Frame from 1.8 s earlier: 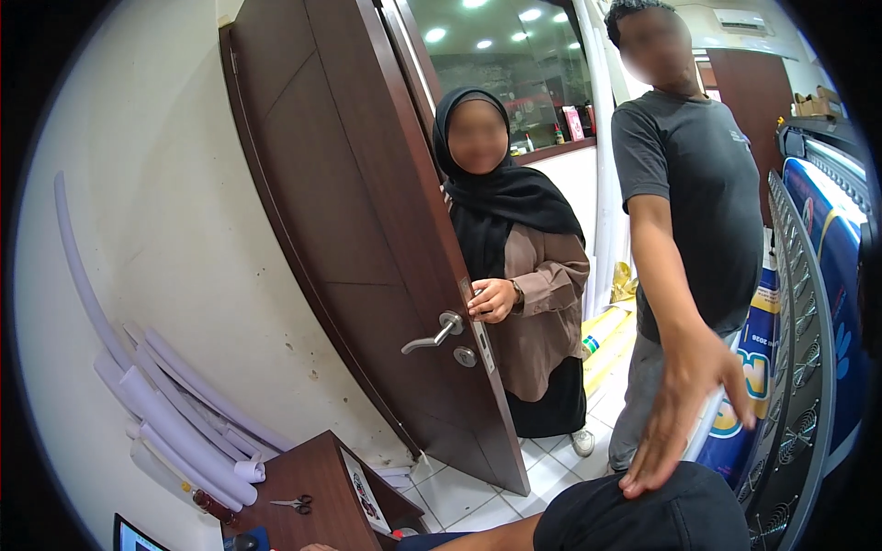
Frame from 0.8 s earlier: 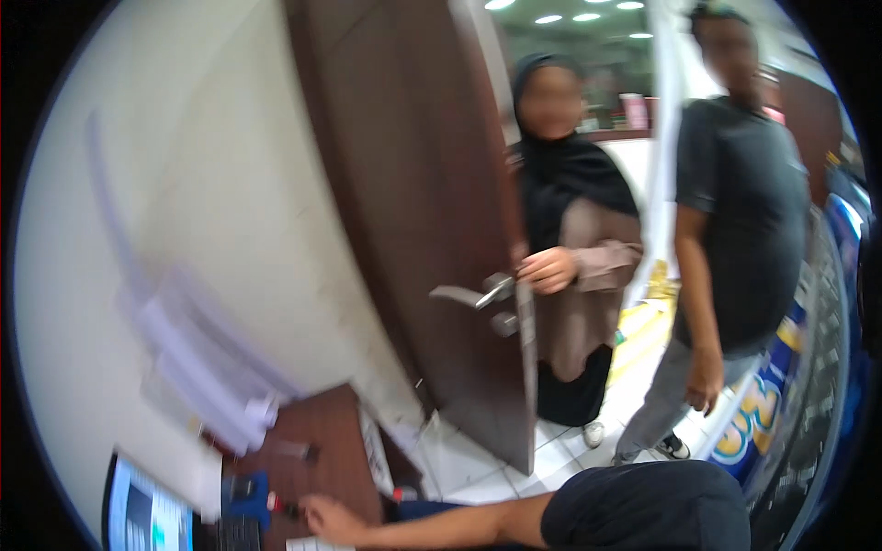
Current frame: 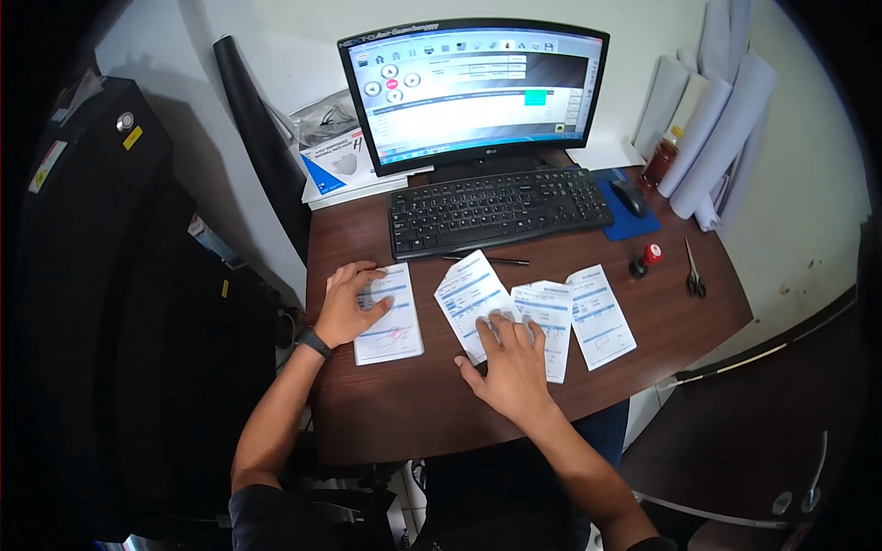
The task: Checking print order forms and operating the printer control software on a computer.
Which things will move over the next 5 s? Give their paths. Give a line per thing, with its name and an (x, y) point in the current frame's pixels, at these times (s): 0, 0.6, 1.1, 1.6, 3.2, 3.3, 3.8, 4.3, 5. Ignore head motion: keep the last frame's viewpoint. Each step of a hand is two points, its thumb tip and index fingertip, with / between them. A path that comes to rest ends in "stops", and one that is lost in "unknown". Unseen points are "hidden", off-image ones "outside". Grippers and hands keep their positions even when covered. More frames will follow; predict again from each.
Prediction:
white and blue order form with red stamp: (475, 303) (467, 307) (440, 323) (439, 334) stops
left hand: (385, 300)/(379, 277) (435, 311)/(429, 281) (425, 292)/(425, 275) (384, 239)/(381, 251) (432, 256)/(396, 223) stops
right hand: (464, 360)/(484, 323) (452, 362)/(466, 329) (558, 345)/(564, 318) (657, 192)/(662, 178) unknown

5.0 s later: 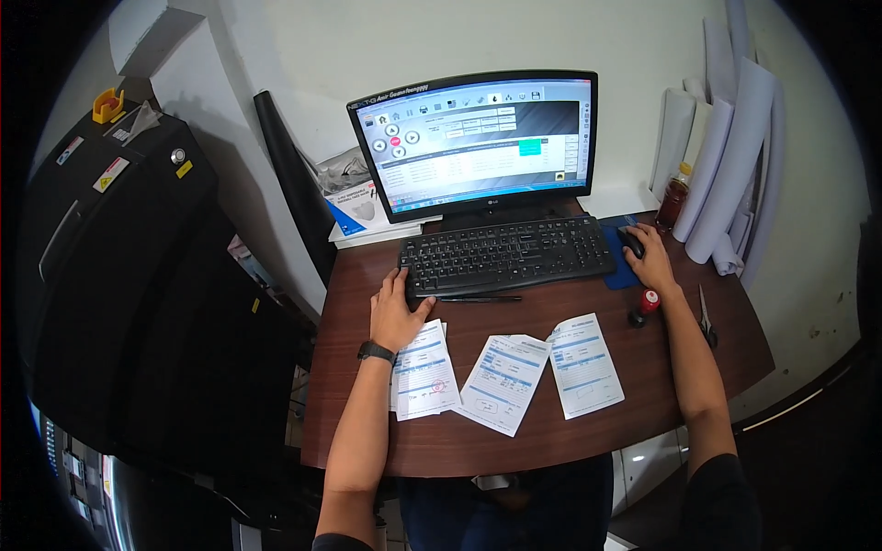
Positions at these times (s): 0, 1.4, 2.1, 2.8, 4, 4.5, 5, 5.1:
left hand: (429, 300)/(403, 269) (424, 301)/(399, 271) (423, 301)/(397, 270) (422, 298)/(397, 269) (413, 279)/(391, 266) (415, 285)/(390, 265) stops

